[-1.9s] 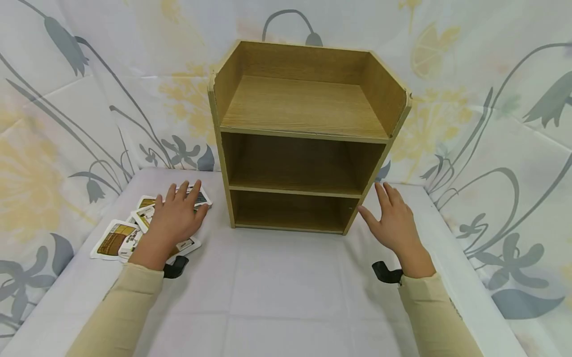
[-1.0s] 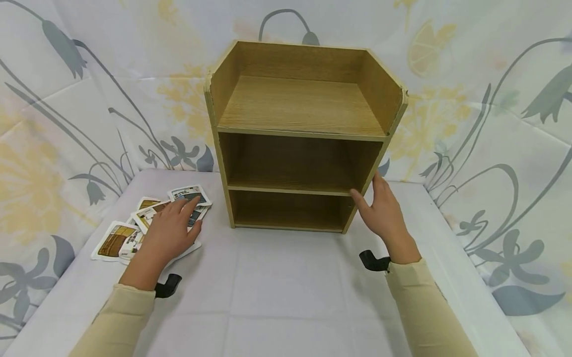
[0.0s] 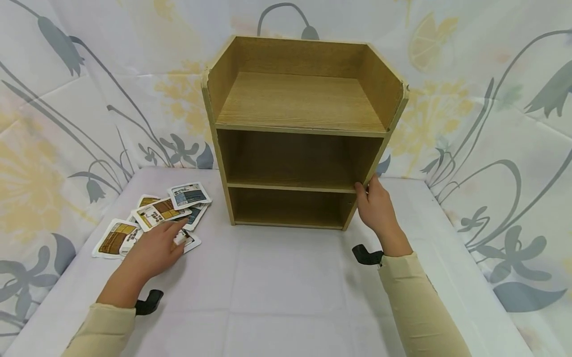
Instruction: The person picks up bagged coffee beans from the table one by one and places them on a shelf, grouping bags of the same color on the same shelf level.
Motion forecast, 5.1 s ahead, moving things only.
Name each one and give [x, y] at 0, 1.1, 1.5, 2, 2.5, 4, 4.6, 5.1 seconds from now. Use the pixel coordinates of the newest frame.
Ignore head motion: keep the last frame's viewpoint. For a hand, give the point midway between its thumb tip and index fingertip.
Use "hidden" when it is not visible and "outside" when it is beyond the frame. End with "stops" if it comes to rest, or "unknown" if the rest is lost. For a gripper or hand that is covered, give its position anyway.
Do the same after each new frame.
yellow-brown coffee bag: [182, 244] [174, 246] [176, 245] [181, 240] [186, 239] [215, 212] [227, 194] [235, 178]
left hand: [189, 231] [168, 255] [172, 254] [181, 246] [185, 241] [204, 212] [210, 193] [215, 174]

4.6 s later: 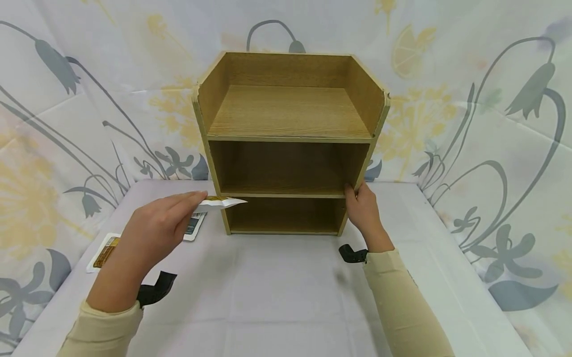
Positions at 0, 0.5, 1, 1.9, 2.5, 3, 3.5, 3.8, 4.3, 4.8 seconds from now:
yellow-brown coffee bag: [217, 201] [224, 185] [229, 171] [235, 139] [244, 128] [256, 123] [257, 118] [256, 115] stops
left hand: [202, 202] [207, 183] [208, 167] [210, 137] [223, 126] [244, 122] [250, 122] [250, 121] stops

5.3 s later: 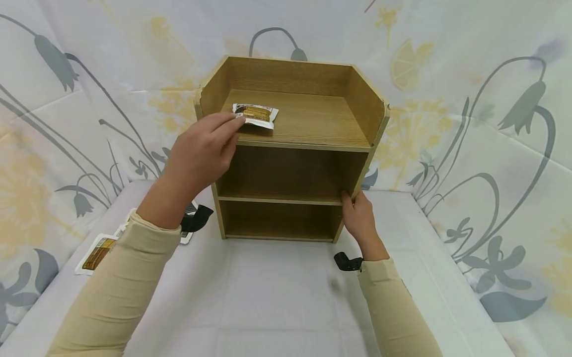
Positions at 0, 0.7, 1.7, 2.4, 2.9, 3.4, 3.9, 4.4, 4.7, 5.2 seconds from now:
left hand: [243, 127] [213, 143] [183, 159] [169, 180] [166, 198] [157, 209] [144, 220] [138, 232] [142, 233] [149, 228]

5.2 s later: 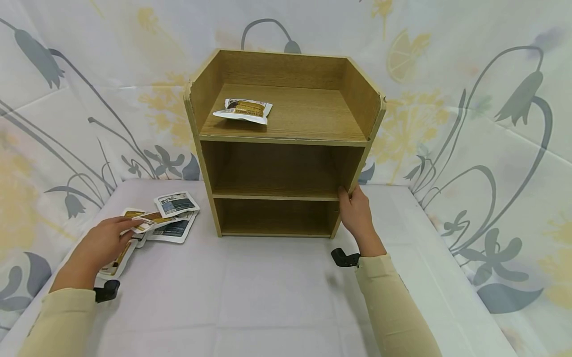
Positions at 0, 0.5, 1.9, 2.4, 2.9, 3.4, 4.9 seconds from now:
yellow-brown coffee bag: [151, 221] [156, 221] [156, 217] [165, 212] [174, 206] [203, 192] [267, 147]
left hand: [143, 228] [148, 221] [148, 210] [154, 206] [168, 198] [193, 184] [249, 137]

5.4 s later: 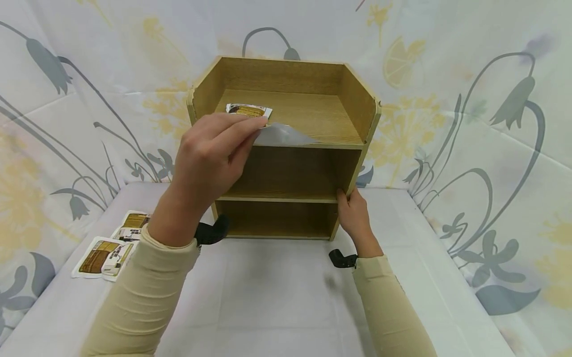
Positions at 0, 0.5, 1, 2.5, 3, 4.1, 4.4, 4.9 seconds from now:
yellow-brown coffee bag: [282, 136] [301, 133] [317, 138] [318, 121] stops
left hand: [265, 127] [290, 128] [309, 138] [325, 132] [318, 136] [283, 158] [267, 166] [248, 176]

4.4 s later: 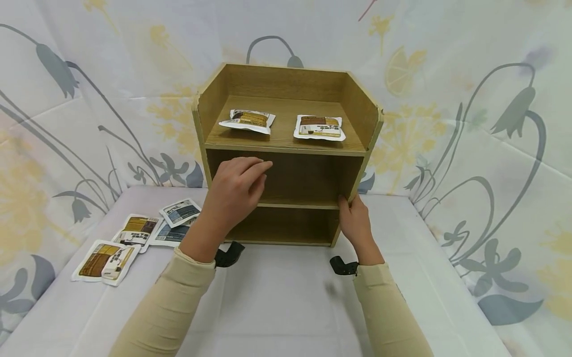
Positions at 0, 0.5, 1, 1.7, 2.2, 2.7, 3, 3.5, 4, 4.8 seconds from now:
left hand: [270, 170] [251, 180] [231, 187] [199, 201] [183, 210] [169, 221] [161, 226] [145, 240] [134, 254] [127, 259]

